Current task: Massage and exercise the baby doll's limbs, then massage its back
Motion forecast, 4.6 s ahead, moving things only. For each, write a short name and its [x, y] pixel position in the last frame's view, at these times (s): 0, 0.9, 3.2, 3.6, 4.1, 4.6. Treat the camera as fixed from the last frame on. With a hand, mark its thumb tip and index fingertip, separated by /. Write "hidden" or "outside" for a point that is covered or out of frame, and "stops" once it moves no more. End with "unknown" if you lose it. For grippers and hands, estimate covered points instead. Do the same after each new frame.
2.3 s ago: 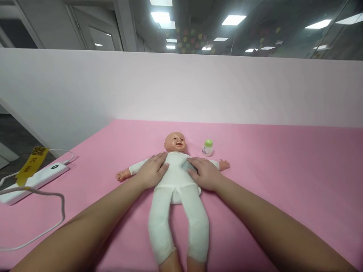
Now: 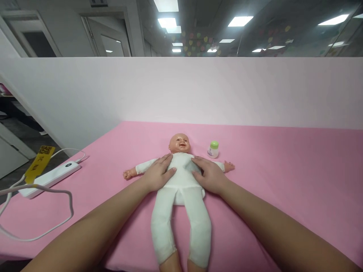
left hand: [175, 168]/[173, 155] [174, 167]/[173, 156] [153, 171]/[158, 155] [140, 163]/[136, 162] [143, 157]/[140, 157] [142, 156]/[141, 154]

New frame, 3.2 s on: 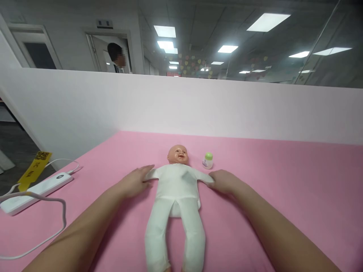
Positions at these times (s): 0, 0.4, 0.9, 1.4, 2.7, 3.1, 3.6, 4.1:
left hand: [150, 182]/[155, 166] [137, 174]/[132, 173] [140, 168]/[137, 167] [139, 167]/[138, 165] [138, 165]/[137, 165] [136, 167]/[137, 165] [137, 165]/[138, 166] [139, 168]/[138, 165]
right hand: [210, 186]/[214, 186] [226, 188]/[226, 184] [224, 175]/[224, 171] [226, 175]/[224, 173] [225, 175]/[226, 177] [228, 174]/[224, 173] [228, 172]/[227, 175] [228, 180]/[225, 175]

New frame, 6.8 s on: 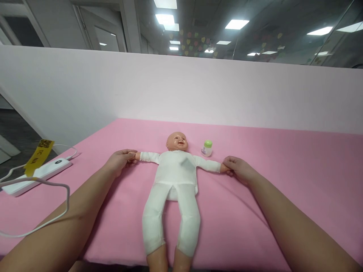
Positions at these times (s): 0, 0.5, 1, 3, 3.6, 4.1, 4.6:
left hand: [137, 154]/[137, 152] [136, 155]/[137, 152] [138, 151]/[137, 150] [151, 151]/[148, 147] [166, 165]/[171, 159] [141, 153]/[140, 151] [155, 153]/[153, 150]
right hand: [224, 162]/[226, 166] [225, 165]/[222, 161] [224, 158]/[225, 155] [210, 155]/[217, 146] [192, 169]/[188, 164] unknown

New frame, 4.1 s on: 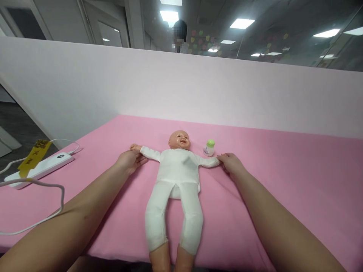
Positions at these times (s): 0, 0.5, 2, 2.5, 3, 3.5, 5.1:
left hand: [143, 151]/[142, 148] [157, 151]/[156, 148] [156, 150]/[154, 147] [169, 165]/[175, 159] unknown

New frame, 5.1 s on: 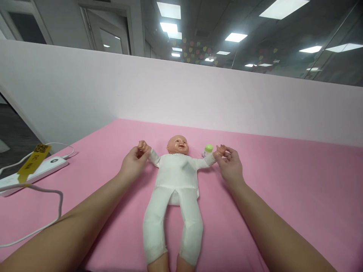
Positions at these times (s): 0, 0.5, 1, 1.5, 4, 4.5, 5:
left hand: [150, 152]/[147, 151] [166, 170]/[171, 163] [151, 153]/[150, 150] [144, 151]/[142, 151] unknown
right hand: [216, 155]/[224, 149] [192, 176]/[183, 173] [215, 155]/[220, 150] [217, 158]/[223, 153] unknown

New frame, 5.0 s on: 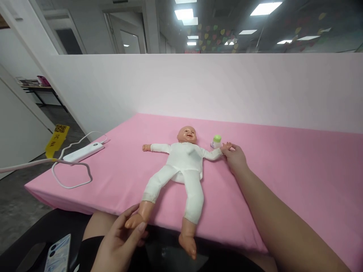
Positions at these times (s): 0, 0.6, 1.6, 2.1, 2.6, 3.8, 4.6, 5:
left hand: [145, 221]/[140, 205] [163, 174]/[161, 163] [144, 218]/[144, 205] [162, 179]/[160, 168] [165, 178]/[163, 167] [161, 183]/[159, 176] [149, 214]/[149, 202] [149, 217]/[148, 205]

